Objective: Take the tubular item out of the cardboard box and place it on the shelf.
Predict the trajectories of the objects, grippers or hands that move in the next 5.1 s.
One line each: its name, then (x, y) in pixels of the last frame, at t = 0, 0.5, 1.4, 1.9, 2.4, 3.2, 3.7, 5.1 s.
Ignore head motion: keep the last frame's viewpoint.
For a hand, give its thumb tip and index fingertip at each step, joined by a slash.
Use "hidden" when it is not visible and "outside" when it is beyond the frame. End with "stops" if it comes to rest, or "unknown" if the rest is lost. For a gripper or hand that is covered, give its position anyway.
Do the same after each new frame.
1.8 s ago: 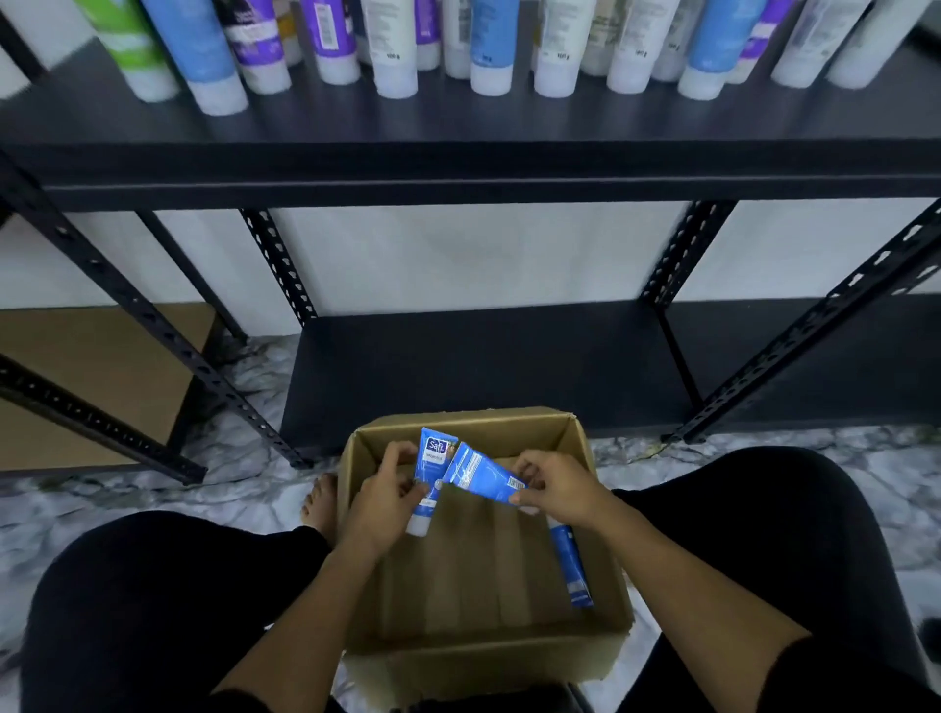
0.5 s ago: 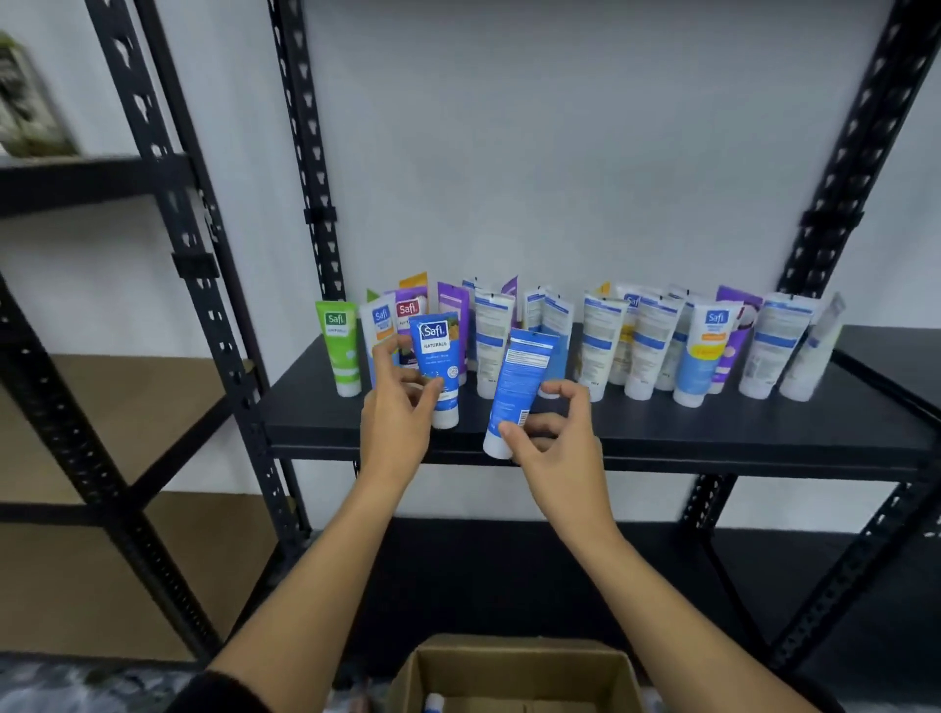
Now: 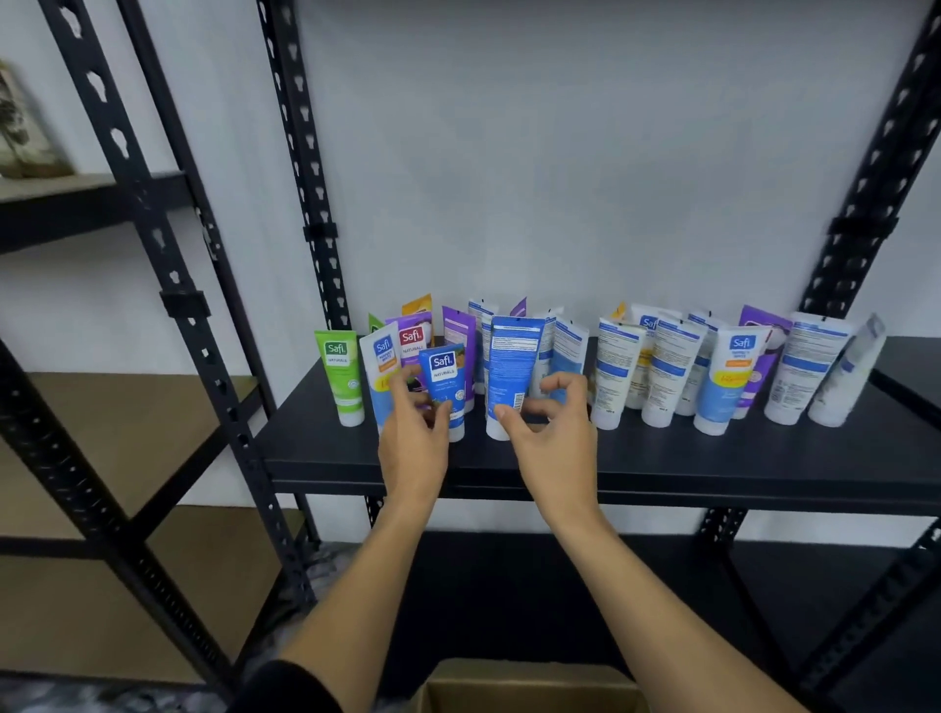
blue tube with white cap: (512, 375) (499, 386) (487, 408) stops
left hand: (449, 399)/(417, 369) (452, 406)/(425, 376) (450, 464)/(435, 432) (459, 540)/(435, 487) outside outside outside outside
right hand: (496, 403)/(541, 386) (485, 416)/(514, 388) (491, 427)/(506, 404) (511, 533)/(523, 473) outside/(559, 702) outside outside outside

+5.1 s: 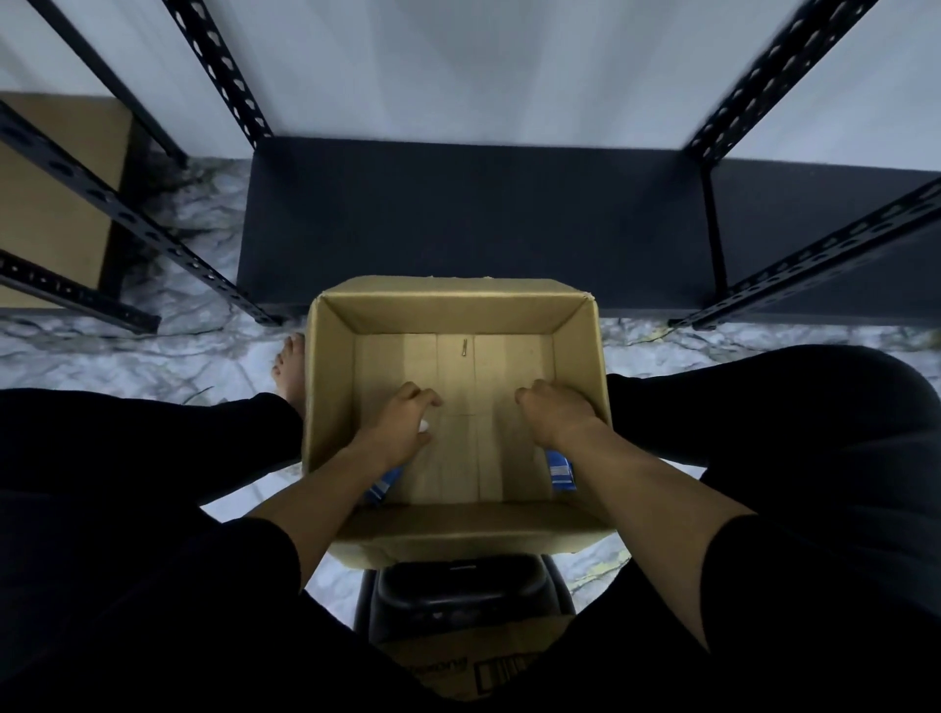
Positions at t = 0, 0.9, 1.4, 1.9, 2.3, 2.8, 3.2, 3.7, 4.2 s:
blue tube with white cap: (394, 468) (413, 457) (422, 441) (413, 384) (397, 284) hidden hidden hidden hidden
blue tube with white cap: (559, 468) (561, 474) (534, 466) (524, 477) (651, 388) hidden hidden hidden hidden
left hand: (433, 428)/(442, 396) (417, 457)/(410, 443) (405, 440)/(426, 410) (407, 361)/(409, 351) (395, 246)/(411, 239) unknown
right hand: (541, 419)/(527, 402) (543, 424)/(529, 404) (523, 408)/(503, 383) (508, 341)/(506, 308) (533, 222)/(531, 160) unknown

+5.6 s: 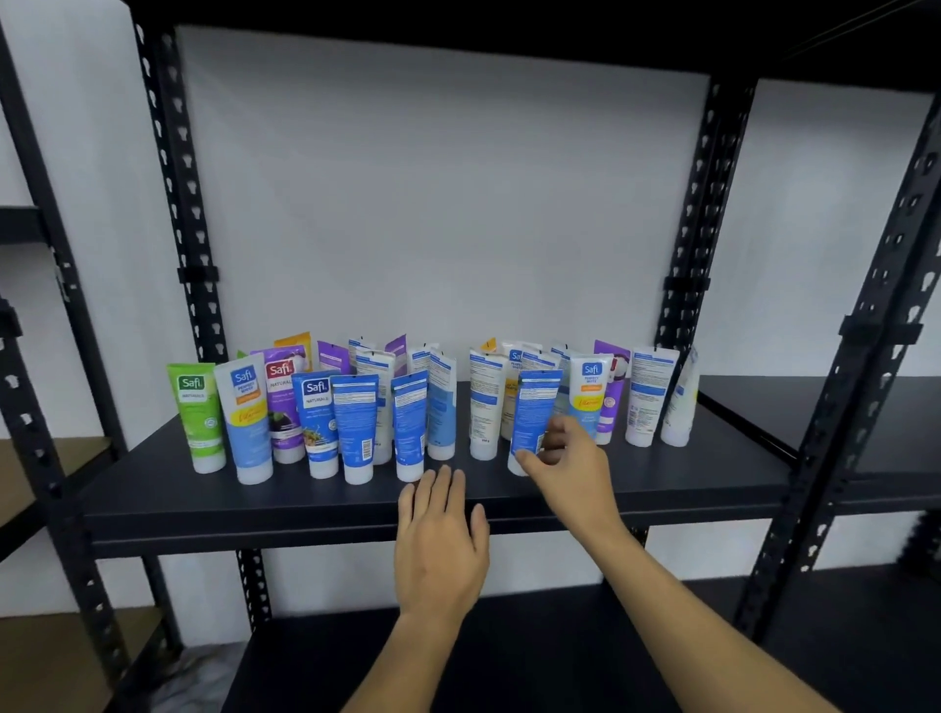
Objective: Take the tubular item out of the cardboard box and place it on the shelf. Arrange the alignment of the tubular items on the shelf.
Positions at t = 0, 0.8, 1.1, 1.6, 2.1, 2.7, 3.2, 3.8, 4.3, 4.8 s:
purple Safi Naturals tube: (397, 356) (397, 356) (397, 356) (397, 356) (397, 356) (400, 385) stops
white Safi tube with yellow band: (419, 360) (419, 360) (419, 360) (419, 360) (419, 360) (419, 360) (423, 383) (429, 387) (454, 379) (455, 379)
left hand: (474, 507)/(457, 485) (483, 515)/(457, 481) (471, 508)/(465, 465) (385, 333)/(400, 313) (365, 314)/(391, 308) (394, 340)/(411, 335) (395, 327)/(387, 325) (402, 331)/(402, 323) (401, 333)/(409, 320) (405, 340)/(413, 323)
right hand: (516, 448)/(535, 421) (503, 456)/(527, 424) (531, 442)/(547, 413) (510, 286)/(503, 278) (436, 307)/(430, 299) (424, 326)/(417, 332) (423, 323)/(421, 330) (410, 331)/(421, 339) (432, 340)/(425, 328) (445, 352)/(434, 333)

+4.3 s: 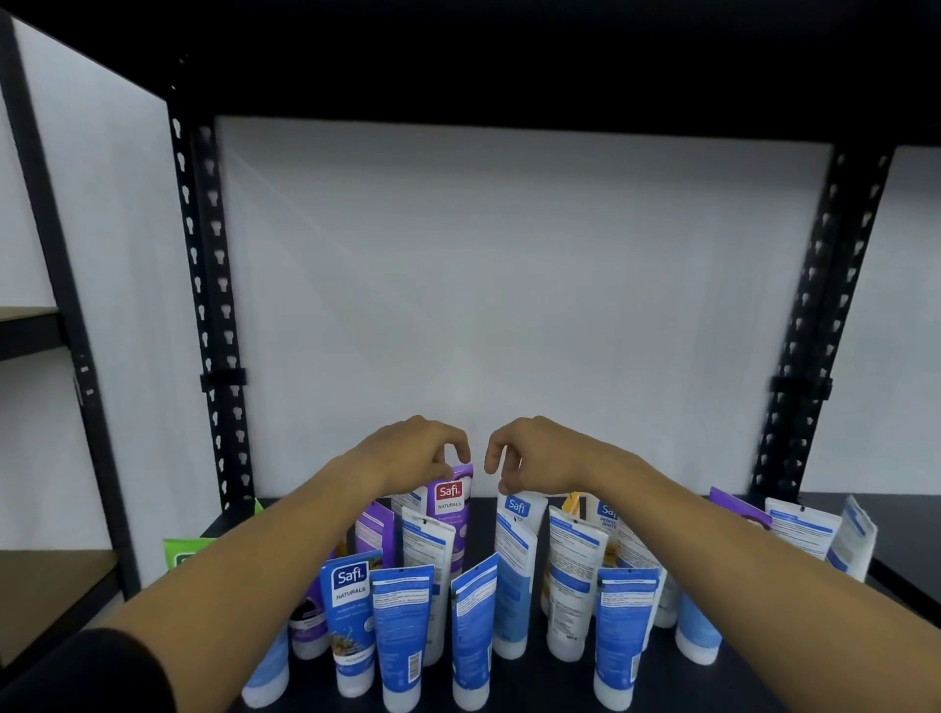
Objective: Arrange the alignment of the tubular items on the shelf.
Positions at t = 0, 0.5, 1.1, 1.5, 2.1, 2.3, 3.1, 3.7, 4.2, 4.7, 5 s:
purple Safi Naturals tube: (451, 516) (449, 514) (488, 425) (606, 398) (687, 438) (694, 446) (720, 472) (715, 470) (704, 471) stops
white Safi tube with yellow band: (519, 517) (522, 513) (582, 410) (730, 396) (782, 459) (782, 467) (787, 473) (787, 473) (780, 475) (785, 475) (788, 474)
left hand: (457, 470)/(465, 447) (461, 479)/(471, 453) (498, 388)/(507, 373) (609, 357)/(622, 346) (690, 401)/(702, 391) (701, 410)/(708, 398) (733, 442)/(736, 424) (726, 442)/(726, 420) (712, 444)/(717, 423) stops
right hand: (498, 484)/(488, 466) (513, 498)/(497, 469) (596, 377)/(571, 362) (732, 361)/(710, 347) (782, 431)/(763, 420) (782, 438)/(765, 429) (781, 445)/(768, 435) (786, 462)/(802, 430) (757, 505)/(786, 462) (762, 499)/(791, 462) (759, 496)/(793, 459)

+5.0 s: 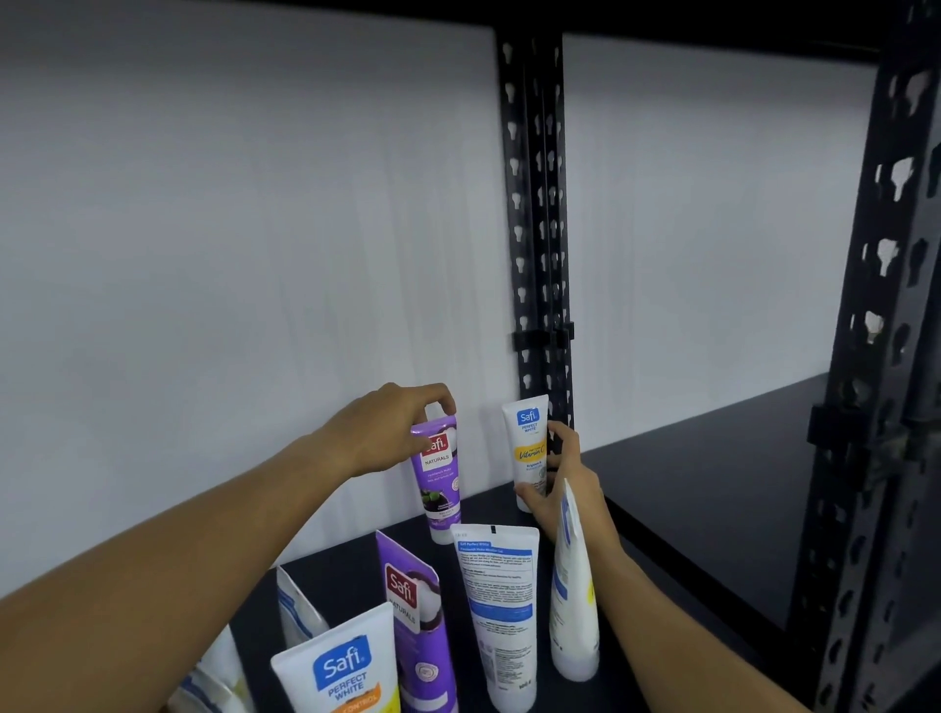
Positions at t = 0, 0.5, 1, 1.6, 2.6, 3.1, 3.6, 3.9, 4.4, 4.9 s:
purple Safi Naturals tube: (438, 478) (418, 488) stops
white Safi tube with yellow band: (529, 453) (515, 430) stops
white Safi tube with yellow band: (298, 612) (298, 612) (298, 612) (308, 660) (215, 537) (211, 541) (195, 551) (192, 555) (180, 558) (182, 557)
purple Safi Naturals tube: (418, 622) (418, 622) (418, 622) (415, 633) (344, 526) (329, 506) (312, 524) (307, 525) stops
left hand: (441, 445)/(443, 410) (366, 435)/(382, 412) (317, 516)/(321, 521) (325, 572)/(322, 568) (193, 490)/(223, 465) (190, 491)/(217, 468) (179, 505)/(202, 482) (175, 505)/(198, 483) (164, 506)/(188, 484) (168, 503)/(190, 481)
right hand: (517, 484)/(545, 427) (558, 474)/(577, 447) (400, 523)/(413, 482) (398, 540)/(401, 531) (344, 454)/(329, 442) (328, 441)/(324, 428) (315, 455)/(310, 446) stops

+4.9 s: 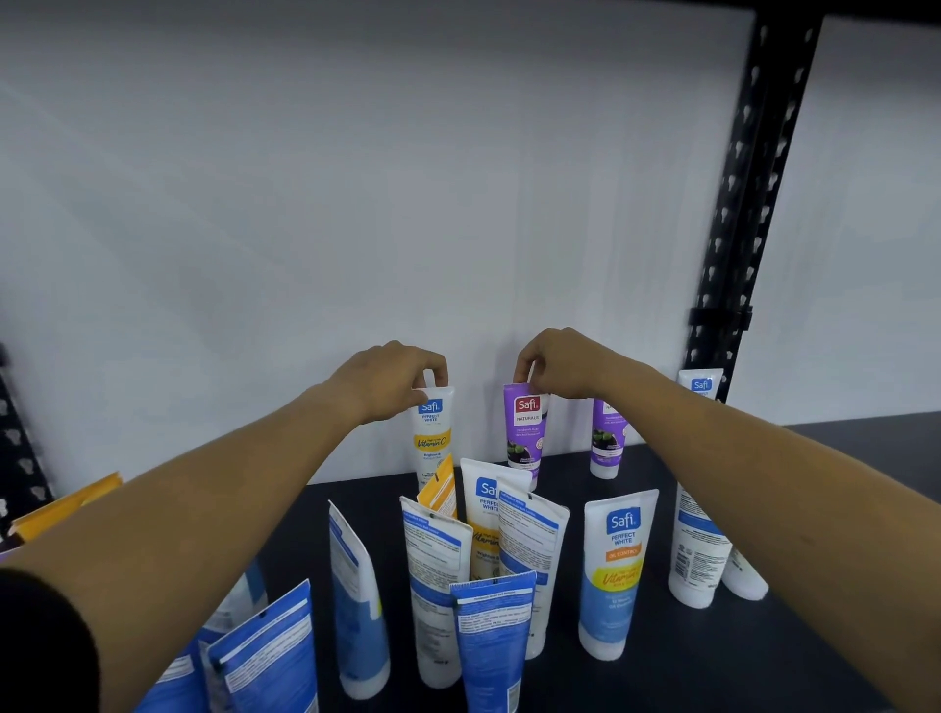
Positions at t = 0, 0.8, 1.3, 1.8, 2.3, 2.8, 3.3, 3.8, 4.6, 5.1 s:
purple Safi Naturals tube: (525, 434) (503, 450) stops
orange Safi Naturals tube: (438, 490) (438, 490) (438, 490) (409, 532) (406, 526) (291, 426) (195, 438) (217, 458) (224, 460) (211, 463)
white Safi tube with yellow band: (484, 516) (484, 516) (484, 516) (484, 516) (483, 516) (423, 441) (334, 434) (329, 451) (330, 454) (316, 456)
left hand: (426, 397)/(440, 384) (420, 381)/(435, 359) (413, 467)/(453, 462) (423, 467)/(421, 459) (408, 476)/(415, 462) (274, 357)/(281, 353) (184, 380)/(190, 376) (213, 410)/(218, 404) (222, 414)/(227, 407) (207, 412)/(213, 409)
right hand: (525, 386)/(520, 379) (521, 375)/(509, 363) (502, 447)/(497, 439) (498, 472)/(494, 464) (498, 474)/(487, 462) (434, 375)/(422, 369) (347, 373)/(333, 370) (341, 397)/(331, 393) (342, 404)/(332, 399) (329, 405)/(320, 399)

